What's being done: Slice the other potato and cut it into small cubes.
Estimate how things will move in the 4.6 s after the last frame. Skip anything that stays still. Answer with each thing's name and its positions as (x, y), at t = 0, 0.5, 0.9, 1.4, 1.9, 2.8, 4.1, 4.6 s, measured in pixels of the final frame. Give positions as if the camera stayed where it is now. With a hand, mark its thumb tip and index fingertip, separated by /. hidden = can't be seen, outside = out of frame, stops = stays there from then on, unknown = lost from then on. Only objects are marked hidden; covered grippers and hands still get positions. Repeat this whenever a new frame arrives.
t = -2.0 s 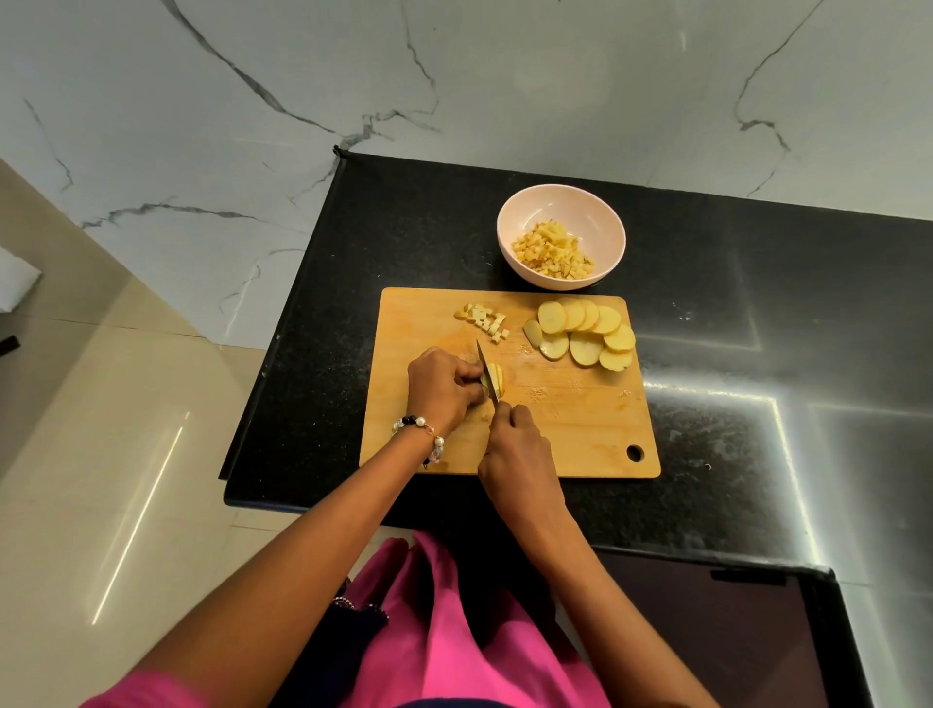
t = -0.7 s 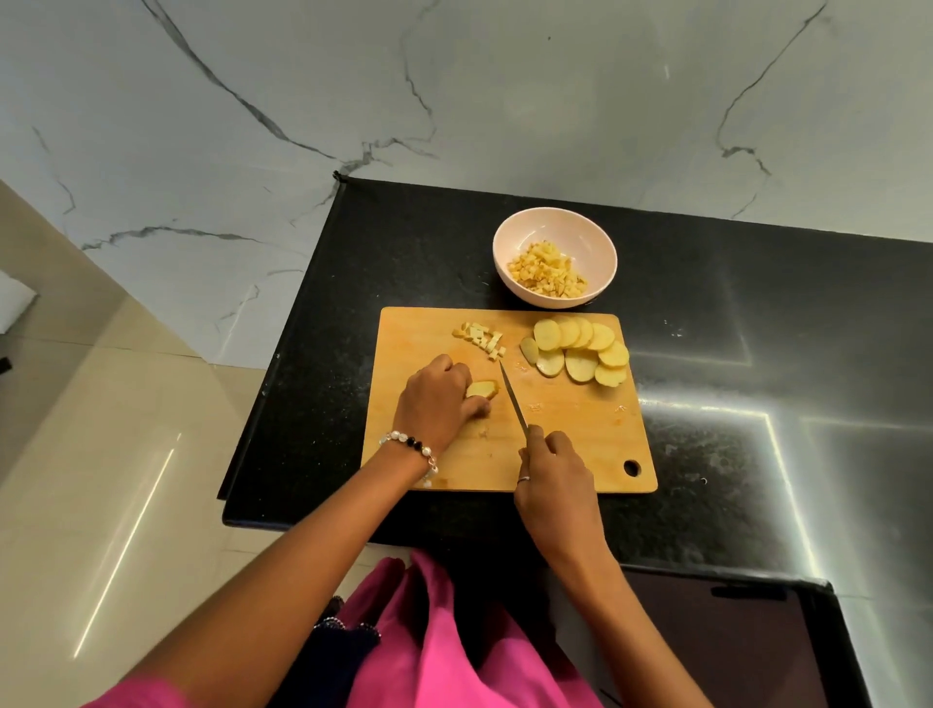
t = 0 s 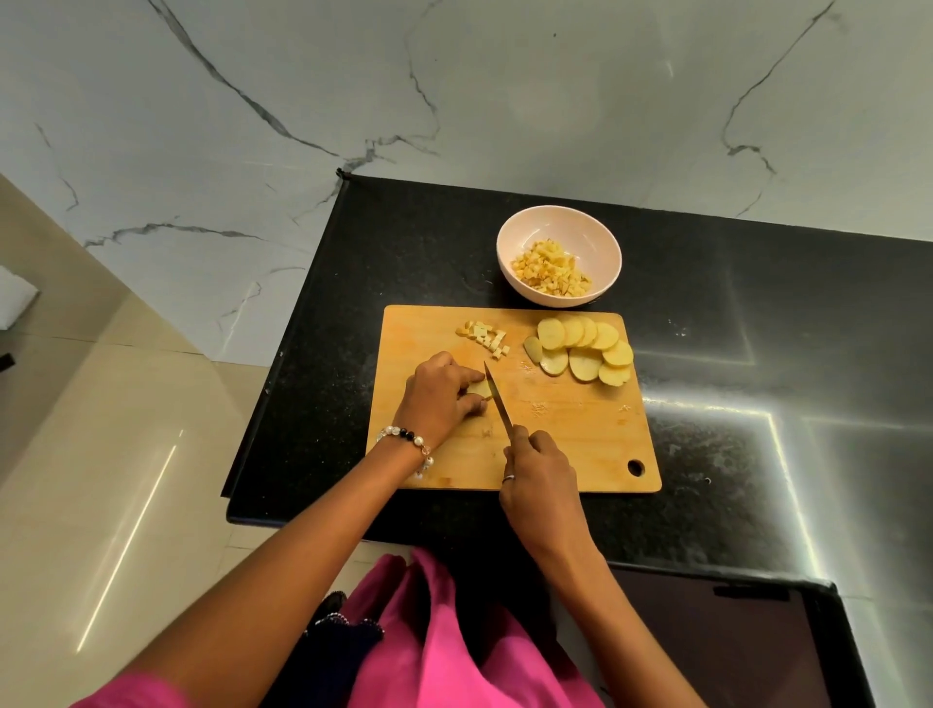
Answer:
small knife with yellow handle: (504, 415) (505, 439) (493, 412) (495, 433) (480, 401) (522, 414) (595, 385) (563, 405)
small potato slice: (481, 388) (485, 391) (487, 390) (484, 390) (485, 390) (484, 352) stops
potato end piece with skin: (534, 349) (534, 349) (534, 349) (534, 349) (534, 349) (534, 349) hidden (503, 403)
left hand: (487, 397)/(480, 367) (490, 397)/(476, 374) (481, 393)/(472, 369) (481, 395)/(473, 373) (474, 395)/(467, 380) (429, 361)/(427, 349) (549, 339)/(541, 335) (513, 398)/(494, 386)
right hand: (515, 451)/(513, 422) (519, 494)/(516, 453) (509, 451)/(504, 421) (510, 486)/(506, 445) (498, 444)/(491, 412) (567, 435)/(548, 410) (605, 401)/(609, 384) (562, 420)/(571, 406)

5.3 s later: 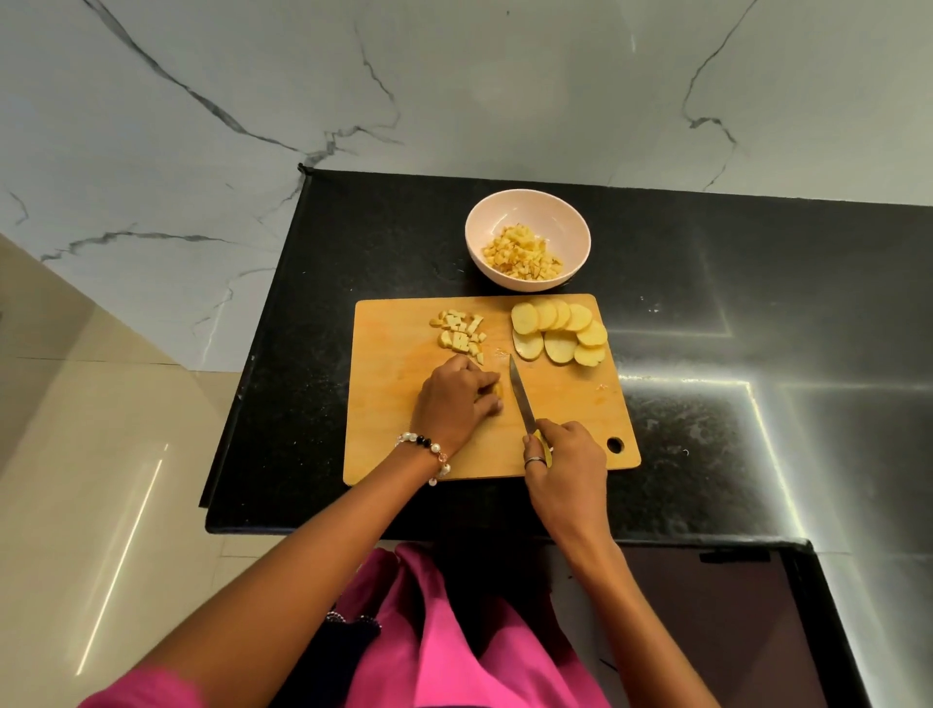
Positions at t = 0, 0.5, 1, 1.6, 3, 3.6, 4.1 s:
small knife with yellow handle: (528, 416) (516, 414) (510, 425) (513, 418) (545, 428) stops
right hand: (534, 430)/(536, 422) (522, 429)/(525, 416) (518, 513)/(524, 466) (530, 458)/(530, 411) (560, 465)/(556, 442) (544, 451)/(541, 475) (544, 445)/(540, 457)

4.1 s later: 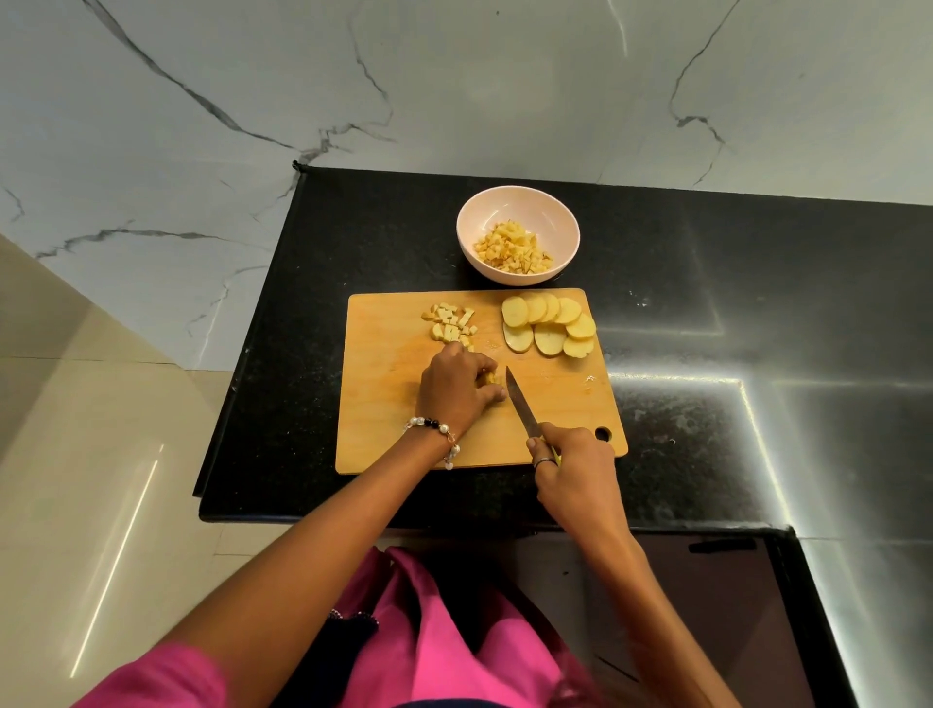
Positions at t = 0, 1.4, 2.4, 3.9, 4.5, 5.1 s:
small knife with yellow handle: (529, 420) (507, 408) (491, 397) (543, 418) (495, 380) (489, 372)
potato end piece with skin: (488, 380) (474, 368) (470, 369) (452, 372) (452, 372) (438, 351)
left hand: (507, 388)/(494, 359) (487, 382)/(484, 370) (483, 377)/(479, 370) (461, 368)/(461, 361) (403, 344)/(402, 336) (398, 341)/(397, 333)
right hand: (532, 433)/(529, 445) (514, 431)/(513, 432) (502, 433)/(502, 412) (553, 434)/(555, 435) (503, 412)/(506, 381) (534, 383)/(515, 366)

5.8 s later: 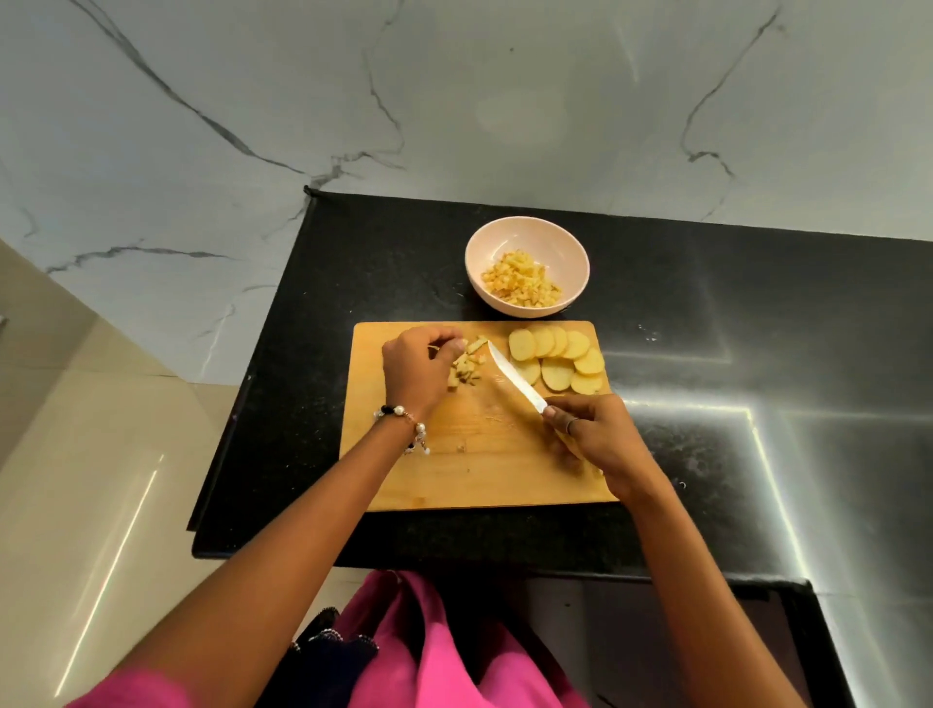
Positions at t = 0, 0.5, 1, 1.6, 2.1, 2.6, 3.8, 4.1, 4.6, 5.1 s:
small knife with yellow handle: (534, 397) (581, 403) (551, 424) (507, 460) (501, 438) (511, 466) (492, 444) (489, 449) (547, 454) (525, 456)
oval potato slice: (522, 345) (525, 344) (493, 411) (486, 428) (486, 429) (486, 428) (489, 430) (490, 431) (488, 425) (480, 422)
left hand: (460, 339)/(461, 329) (535, 363)/(531, 315) (512, 437)/(493, 377) (497, 451)/(483, 400) (496, 446)/(484, 401) (496, 447)/(481, 398) (487, 444)/(473, 404) (486, 442)/(472, 408) (512, 430)/(466, 402) (478, 430)/(483, 388)
right hand: (547, 410)/(539, 404) (591, 422)/(587, 415) (549, 447)/(561, 420) (511, 492)/(518, 459) (512, 484)/(520, 435) (508, 528)/(515, 496) (508, 487)/(509, 440) (501, 517)/(508, 462) (549, 479)/(549, 461) (529, 483)/(531, 460)

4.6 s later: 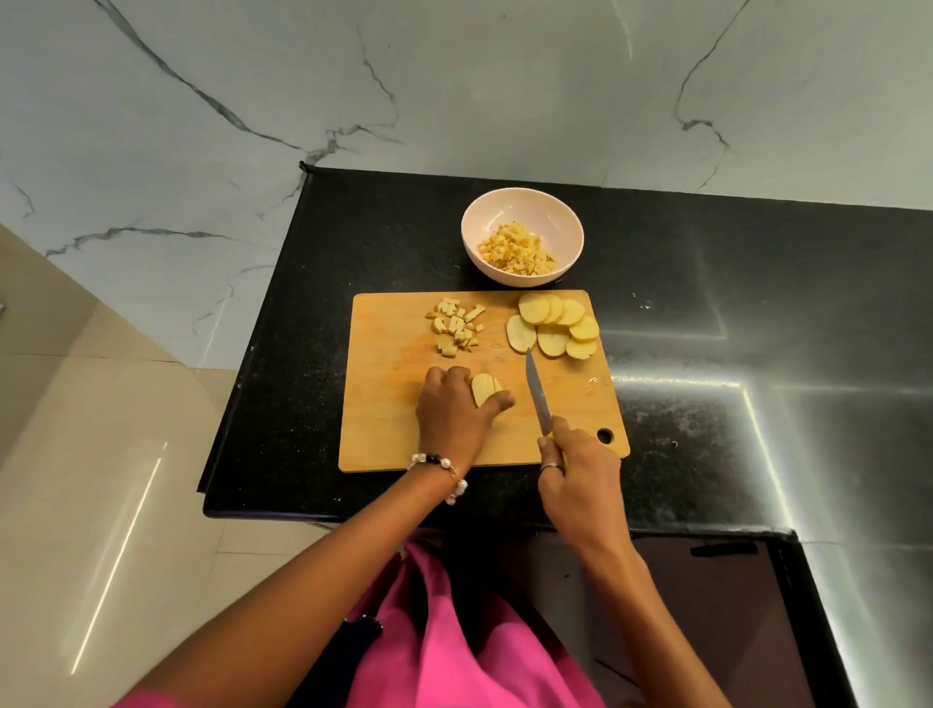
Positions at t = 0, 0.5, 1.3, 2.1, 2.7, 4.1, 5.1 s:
small knife with yellow handle: (542, 412) (522, 415) (483, 395) (476, 393) (474, 405) (464, 408) (512, 421)
oval potato slice: (485, 388) (478, 385) (466, 383) stops
left hand: (509, 391)/(465, 367) (477, 394)/(481, 353) (470, 396)/(468, 361) (468, 396)/(460, 362) (463, 399)/(452, 364) (451, 395)/(441, 371) (413, 364)/(413, 354)
right hand: (545, 434)/(545, 419) (526, 440)/(527, 420) (499, 437)/(498, 397) (490, 429)/(487, 400) (488, 446)/(484, 412) (477, 458)/(472, 420) (560, 439)/(531, 418)

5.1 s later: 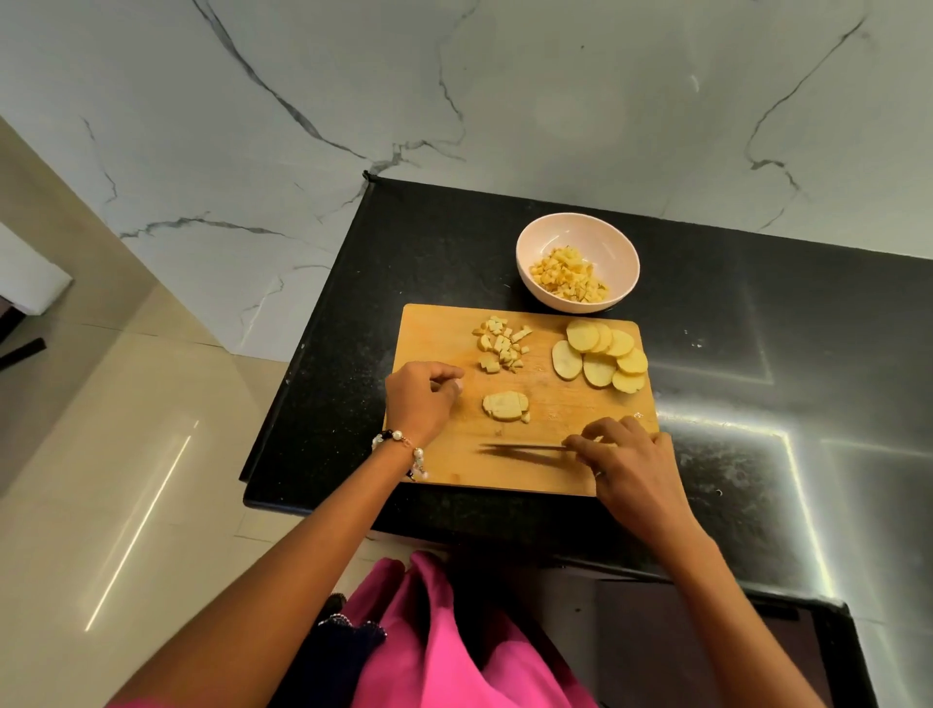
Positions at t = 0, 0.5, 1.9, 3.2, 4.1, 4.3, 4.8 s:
small knife with yellow handle: (551, 448) (527, 382) (653, 390) (571, 429) (539, 449) (546, 465) (535, 419)
oval potato slice: (506, 406) (496, 366) hidden hidden hidden hidden hidden
round potato slice: (583, 336) (583, 336) (589, 335) (521, 414) stops
left hand: (458, 379)/(459, 369) (450, 373)/(451, 364) (591, 351)/(587, 324) (514, 435)/(513, 396) (529, 426)/(518, 398) stops
right hand: (599, 472)/(571, 447) (558, 394)/(550, 376) (660, 409)/(663, 389) (568, 443)/(571, 427) (536, 541)/(541, 499) (556, 504)/(552, 479) (546, 448)/(537, 428)

